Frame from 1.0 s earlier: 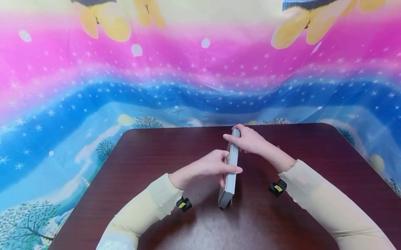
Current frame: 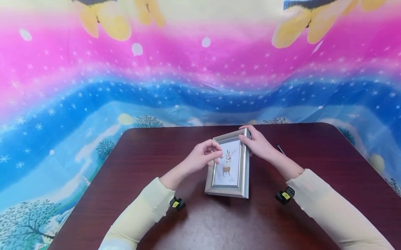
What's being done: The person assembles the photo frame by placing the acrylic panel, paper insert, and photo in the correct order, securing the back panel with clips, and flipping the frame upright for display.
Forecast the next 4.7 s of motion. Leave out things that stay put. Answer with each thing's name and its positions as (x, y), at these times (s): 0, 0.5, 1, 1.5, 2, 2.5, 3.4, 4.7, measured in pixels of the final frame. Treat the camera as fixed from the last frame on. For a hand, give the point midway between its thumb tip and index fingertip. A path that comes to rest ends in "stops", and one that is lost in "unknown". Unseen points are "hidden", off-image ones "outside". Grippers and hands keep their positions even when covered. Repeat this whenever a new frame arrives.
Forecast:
gray photo frame with plant picture: (228, 164) (228, 165) (228, 164) (229, 162) (226, 163) (228, 166) (229, 171) (231, 174)
left hand: (224, 153) (210, 145) (212, 151) (211, 149) (208, 150) (210, 154) (212, 160) (213, 164)
right hand: (242, 132) (245, 133) (247, 133) (251, 131) (248, 143) (249, 149) (248, 156) (248, 160)

